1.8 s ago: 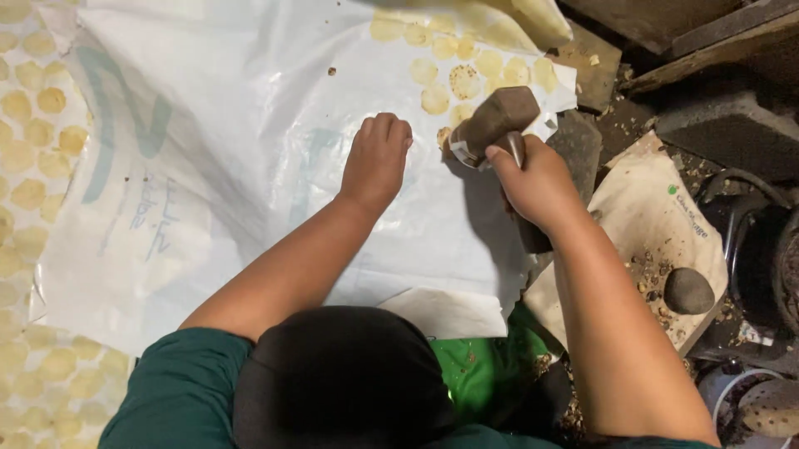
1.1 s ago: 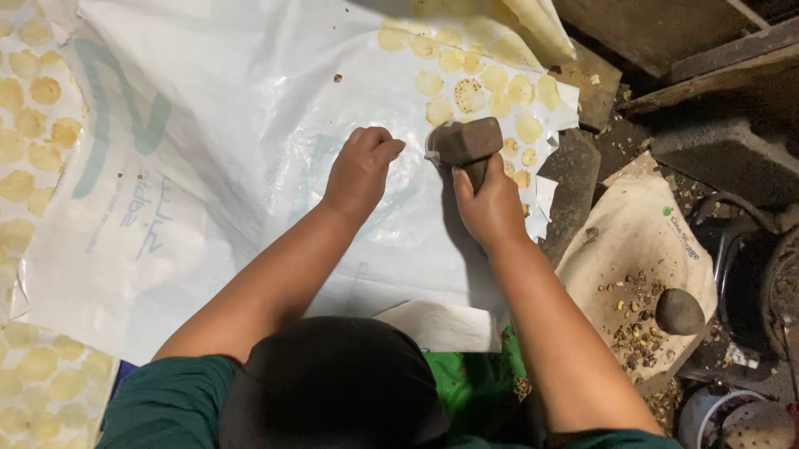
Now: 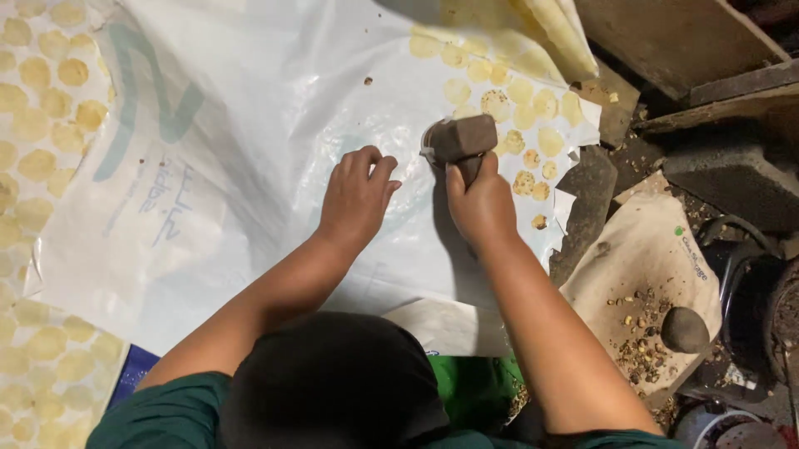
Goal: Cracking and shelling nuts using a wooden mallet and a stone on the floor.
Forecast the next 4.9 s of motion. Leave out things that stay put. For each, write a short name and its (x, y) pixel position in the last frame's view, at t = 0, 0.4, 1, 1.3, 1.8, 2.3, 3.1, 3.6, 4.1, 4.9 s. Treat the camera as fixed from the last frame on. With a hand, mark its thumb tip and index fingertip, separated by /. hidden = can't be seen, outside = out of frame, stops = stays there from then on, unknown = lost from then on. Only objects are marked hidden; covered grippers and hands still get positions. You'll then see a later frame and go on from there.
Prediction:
wooden-handled mallet: (463, 150) (468, 142) (455, 117) (485, 95) (467, 78) (556, 155) (581, 174) stops
round grey stone: (685, 329) (685, 329) (685, 329) (685, 329) (685, 329) (685, 329) (685, 329) (685, 329) (685, 329) (669, 335)
white plastic sheet with flattened chips: (312, 175) (312, 173) (304, 172) (307, 174) (305, 171) (319, 175) (605, 232) stops
left hand: (396, 184)/(392, 173) (377, 179)/(387, 174) (389, 134)/(395, 104) (380, 147)/(393, 129) (376, 149)/(390, 133) (424, 168)/(404, 114) (377, 143)/(387, 78) unknown
right hand: (450, 172)/(478, 168) (459, 156)/(484, 159) (445, 142)/(470, 138) (465, 107)/(489, 118) (445, 103)/(472, 109) (532, 158)/(546, 169) (711, 337)/(706, 334) (729, 313)/(738, 320) (713, 321)/(712, 318) (644, 338)/(667, 317)

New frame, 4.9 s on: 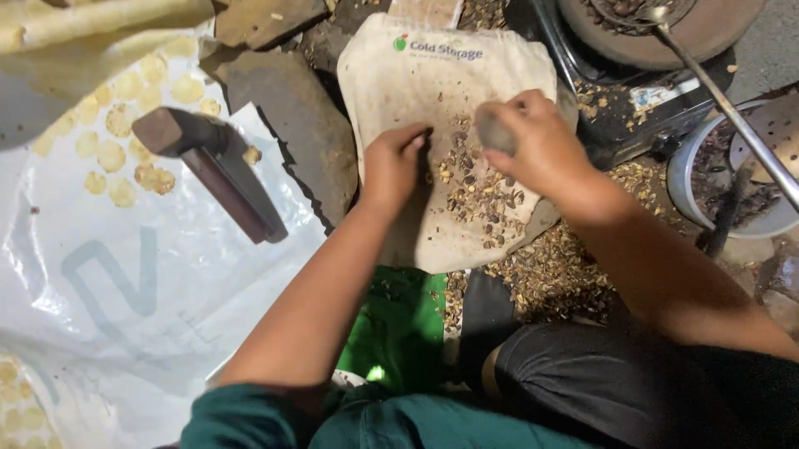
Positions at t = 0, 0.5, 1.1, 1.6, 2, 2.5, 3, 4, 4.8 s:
round grey stone: (496, 130) (440, 128) (427, 130) (415, 128) (422, 133) (407, 124) (407, 142) (423, 128) (214, 183)
left hand: (419, 143)/(424, 133) (415, 144)/(415, 130) (413, 148)/(411, 137) (400, 152)/(405, 130) (419, 148)/(408, 145) (396, 159)/(398, 135) (409, 167)/(380, 134) (439, 217)/(434, 166) (417, 162)/(415, 163)
right hand: (490, 154)/(486, 111) (449, 143)/(437, 107) (439, 143)/(435, 111) (431, 146)/(423, 110) (442, 143)/(440, 113) (426, 141)/(421, 106) (429, 150)/(432, 119) (446, 142)/(438, 107) (451, 182)/(455, 172)

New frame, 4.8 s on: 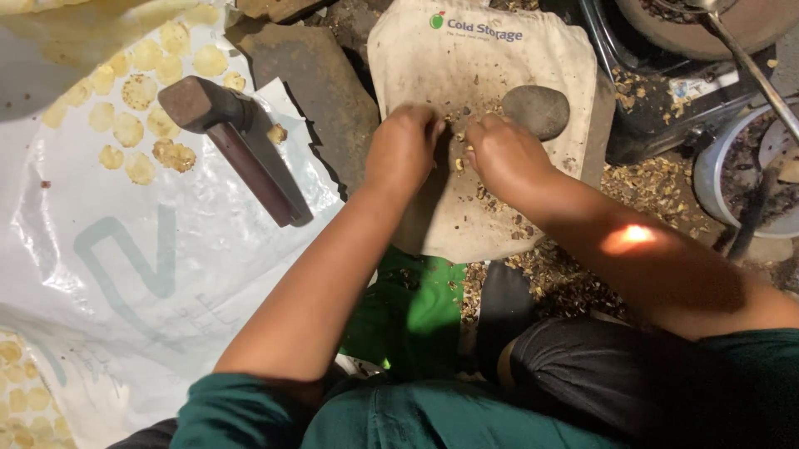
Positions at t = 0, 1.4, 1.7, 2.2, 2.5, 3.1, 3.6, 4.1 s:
wooden-handled mallet: (227, 140) (227, 140) (227, 140) (155, 83) (124, 139) (117, 134) outside (89, 134)
white plastic sheet with flattened chips: (137, 243) (137, 243) (137, 243) (144, 254) stops
left hand: (440, 132)/(438, 133) (349, 201)/(331, 188) outside (170, 167)/(169, 158) (174, 167)/(163, 167) (145, 181)/(137, 181) (171, 170)/(154, 175) (146, 183)/(143, 189)
right hand: (473, 156)/(479, 145) (495, 145)/(485, 86) (247, 177)/(254, 150) (162, 109)/(196, 69) (137, 152)/(167, 133) (132, 156)/(154, 124) (20, 168)/(21, 171) (120, 158)/(135, 132)

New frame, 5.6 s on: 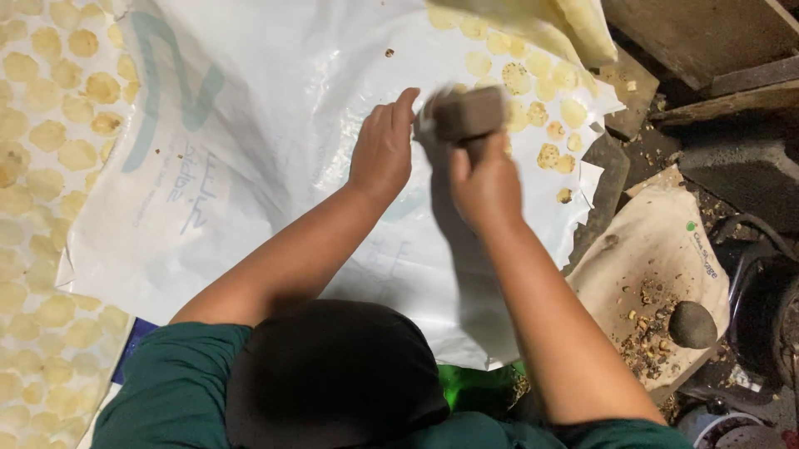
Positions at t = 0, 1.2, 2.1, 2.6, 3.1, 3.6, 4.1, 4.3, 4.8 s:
wooden-handled mallet: (468, 127) (458, 93) (458, 176) (507, 202) stops
round grey stone: (692, 324) (692, 324) (692, 324) (692, 324) (692, 324) (692, 324) (692, 324) (692, 324) (675, 324)
long-handled wire strainer: (777, 377) (777, 377) (777, 377) (777, 377) (735, 376) (735, 392) (719, 371) (713, 368) (745, 380)
white plastic sheet with flattened chips: (325, 168) (315, 165) (339, 152) (456, 167) stops
left hand: (401, 131)/(414, 92) (384, 124)/(399, 99) (406, 112)/(398, 67) (404, 98)/(397, 54) (637, 211)/(706, 174) (664, 376)/(651, 329) (630, 318)/(659, 268) (622, 314)/(648, 268) (626, 300)/(638, 297)
right hand: (469, 147)/(495, 131) (442, 111)/(475, 108) (452, 204)/(479, 187) (640, 317)/(627, 308) (711, 406)/(702, 406) (716, 414)/(713, 404) (706, 436)/(699, 411) (691, 424)/(694, 401) (665, 335)/(678, 311)

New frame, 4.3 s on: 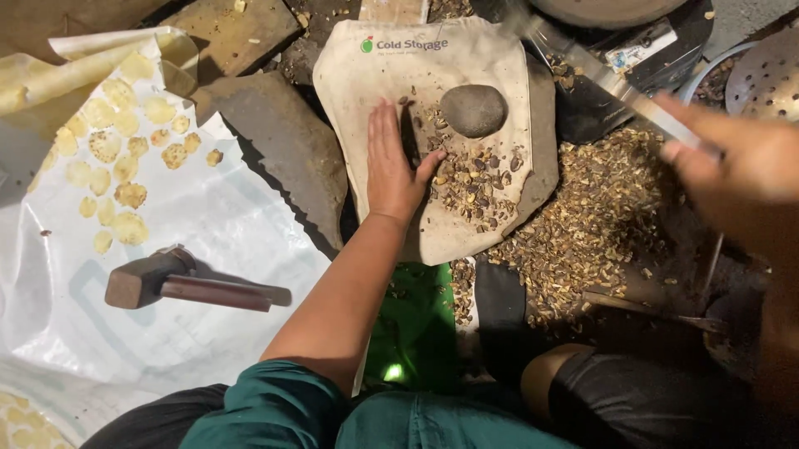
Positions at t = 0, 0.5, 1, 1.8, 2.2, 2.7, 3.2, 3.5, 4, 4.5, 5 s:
round grey stone: (473, 110) (465, 118) (437, 117) (433, 146) (417, 123) (422, 145) (417, 124) (400, 136) (398, 91) (394, 130) (432, 143)
long-handled wire strainer: (597, 72) (619, 51) stops
left hand: (446, 153)/(386, 104) (414, 152)/(417, 136) (416, 147)/(406, 136) (417, 147)/(400, 145) (394, 159)/(385, 140) (402, 153)/(389, 149) (389, 161)/(381, 143) (391, 166)/(380, 154) (385, 163)/(379, 153) (376, 171)/(369, 150) (414, 146)/(400, 138)
right hand: (679, 153)/(654, 119) (480, 133)/(469, 85) (437, 128)/(436, 86) (436, 163)/(426, 132) (417, 135)/(411, 99) (421, 158)/(414, 118) (414, 136)/(416, 99) (405, 147)/(396, 117) (402, 102)/(396, 64) (402, 145)/(391, 103) (438, 153)/(435, 127)

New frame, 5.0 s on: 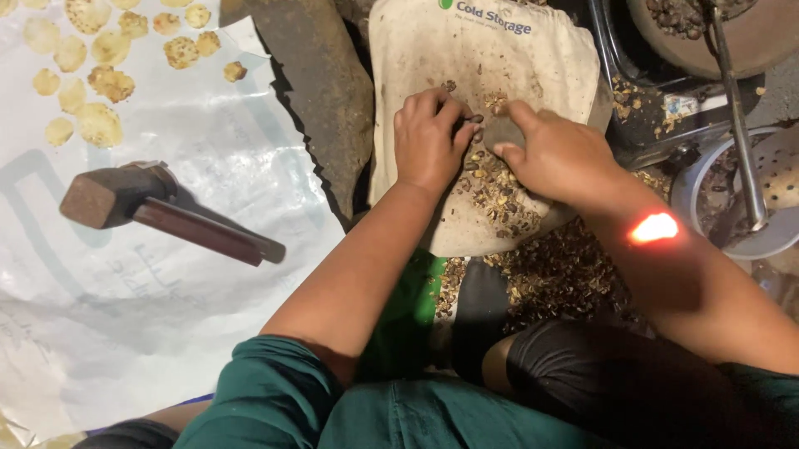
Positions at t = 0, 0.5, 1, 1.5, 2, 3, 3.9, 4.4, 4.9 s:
round grey stone: (502, 131) (490, 90) (480, 108) (501, 128) (479, 106) (481, 133) (489, 140) (486, 105) (498, 130)
left hand: (474, 128)/(464, 116) (453, 123)/(454, 104) (455, 130)/(449, 99) (472, 131)/(467, 118) (450, 136)/(451, 121) (459, 136)/(452, 129) (464, 130)/(457, 123) (446, 142)/(449, 121) (475, 135)/(468, 120)
right hand: (508, 143)/(509, 115) (489, 104)/(497, 66) (488, 124)/(482, 79) (505, 149)/(503, 111) (485, 117)/(482, 79) (490, 149)/(484, 117) (496, 154)/(491, 121) (488, 119)/(499, 81) (499, 150)/(507, 115)

